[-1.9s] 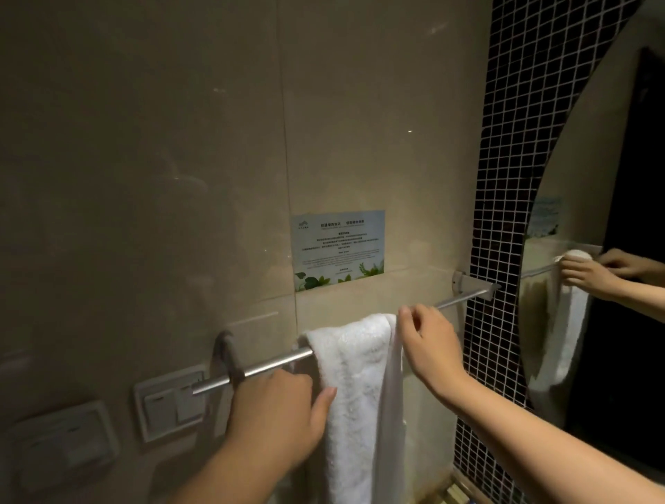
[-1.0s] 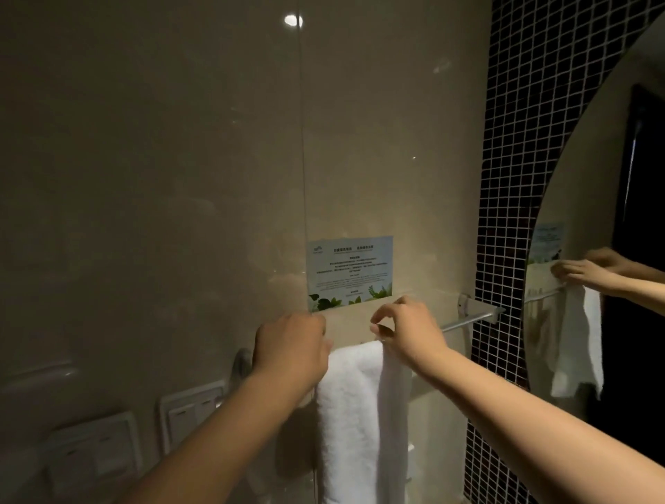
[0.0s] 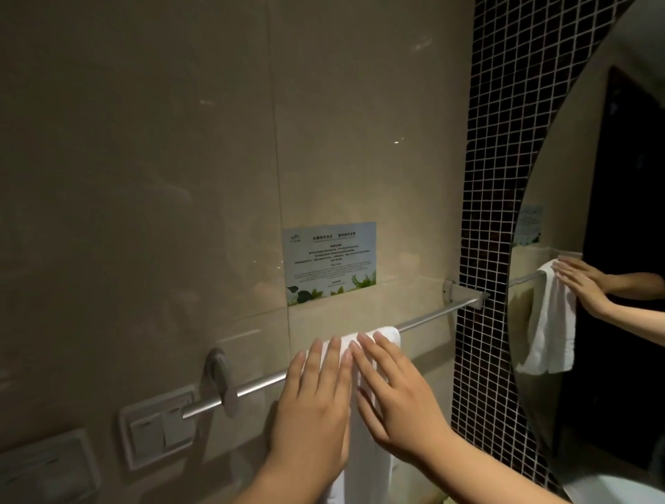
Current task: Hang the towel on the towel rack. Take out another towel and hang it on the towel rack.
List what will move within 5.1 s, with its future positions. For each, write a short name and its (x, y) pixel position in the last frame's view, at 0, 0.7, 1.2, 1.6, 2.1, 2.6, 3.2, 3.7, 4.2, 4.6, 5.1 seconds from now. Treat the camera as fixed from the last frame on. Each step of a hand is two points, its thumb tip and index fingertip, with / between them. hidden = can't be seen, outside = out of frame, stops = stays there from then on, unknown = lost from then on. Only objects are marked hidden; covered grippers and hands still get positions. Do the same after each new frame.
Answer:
left hand: (342, 425)/(336, 362) (419, 421)/(420, 348) outside outside outside outside outside (650, 46)/outside outside (625, 178)/(645, 167) (637, 113)/outside
right hand: (360, 390)/(357, 348) (411, 381)/(410, 338) outside unknown

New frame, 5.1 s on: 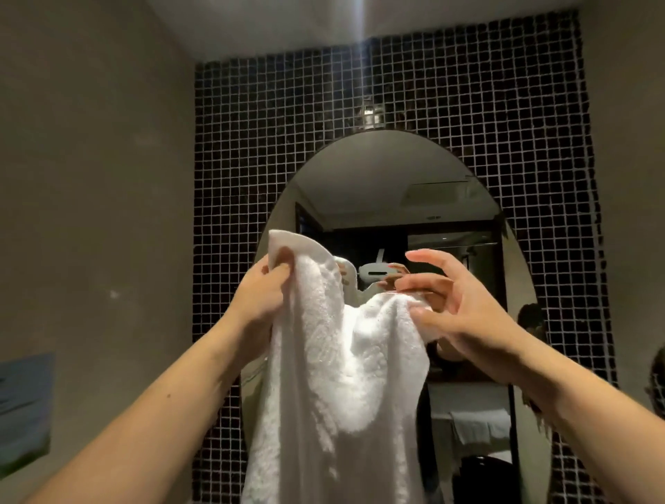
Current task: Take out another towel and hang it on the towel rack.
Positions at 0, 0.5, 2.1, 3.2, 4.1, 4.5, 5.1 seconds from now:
white hand towel: (338, 385) (325, 399) (340, 492) outside (203, 467) outside outside
left hand: (298, 254)/(314, 264) (286, 280)/(285, 278) (385, 370)/(408, 377) (323, 445)/(336, 403) (174, 357)/(186, 353) (131, 464)/(135, 450) outside/(117, 489)
right hand: (405, 324)/(405, 259) (420, 309)/(406, 286) (364, 358)/(349, 333) (390, 356)/(394, 360) (228, 314)/(229, 300) (142, 435)/(129, 425) (202, 478)/(214, 434)

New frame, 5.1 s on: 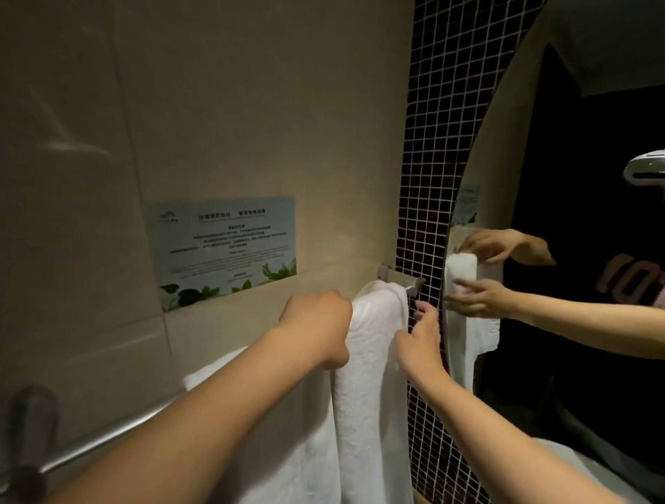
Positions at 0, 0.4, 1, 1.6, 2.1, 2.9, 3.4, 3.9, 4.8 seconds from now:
white hand towel: (286, 442) (286, 442) (286, 442) (286, 442) (286, 442) (286, 442) (271, 459) (249, 475) (239, 485)
white hand towel: (372, 395) (372, 389) (394, 360) (368, 384) (381, 383) (382, 405) (357, 403) (354, 431) (324, 467)
left hand: (339, 332)/(339, 317) (344, 332)/(369, 318) (309, 254)/(319, 250) (364, 329)/(343, 311) (328, 296)/(325, 296) (334, 307)/(323, 312) (315, 341)/(285, 334) (293, 366)/(258, 339) (217, 385)/(218, 355)
right hand: (402, 336)/(415, 305) (405, 328)/(401, 353) (390, 252)/(388, 232) (365, 275)/(364, 282) (404, 288)/(399, 296) (390, 290)/(386, 288) (345, 339)/(334, 307) (323, 349)/(317, 316) (302, 358)/(302, 365)

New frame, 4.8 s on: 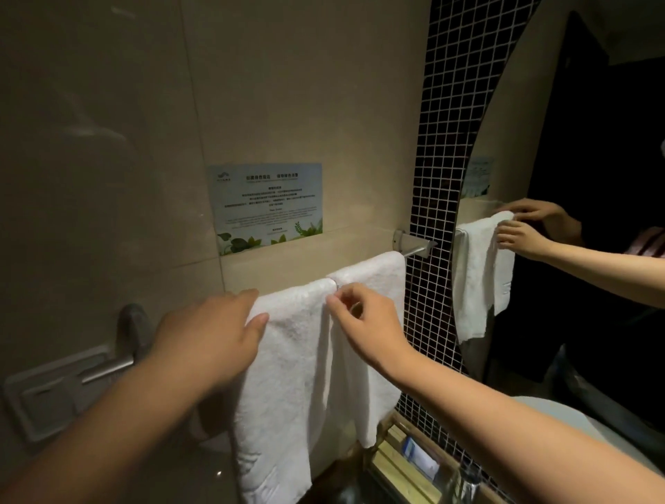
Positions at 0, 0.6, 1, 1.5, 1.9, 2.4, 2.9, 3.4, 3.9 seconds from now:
white hand towel: (283, 390) (299, 374) (302, 372) (304, 358) (297, 370) (292, 363) (264, 383) (287, 386) (292, 377)
left hand: (268, 308)/(264, 290) (239, 328)/(260, 294) (248, 308)/(266, 299) (259, 343)/(242, 356) (273, 330)/(284, 316) (237, 315)/(239, 325) (199, 326)/(203, 336) (205, 348)/(235, 328) (237, 317)/(255, 303)
right hand: (331, 296)/(331, 303) (293, 267)/(294, 288) (281, 258)/(312, 281) (298, 247)/(315, 262) (306, 265)/(306, 258) (317, 259)/(311, 254) (309, 280)/(317, 269) (312, 290)/(325, 285) (304, 284)/(304, 273)

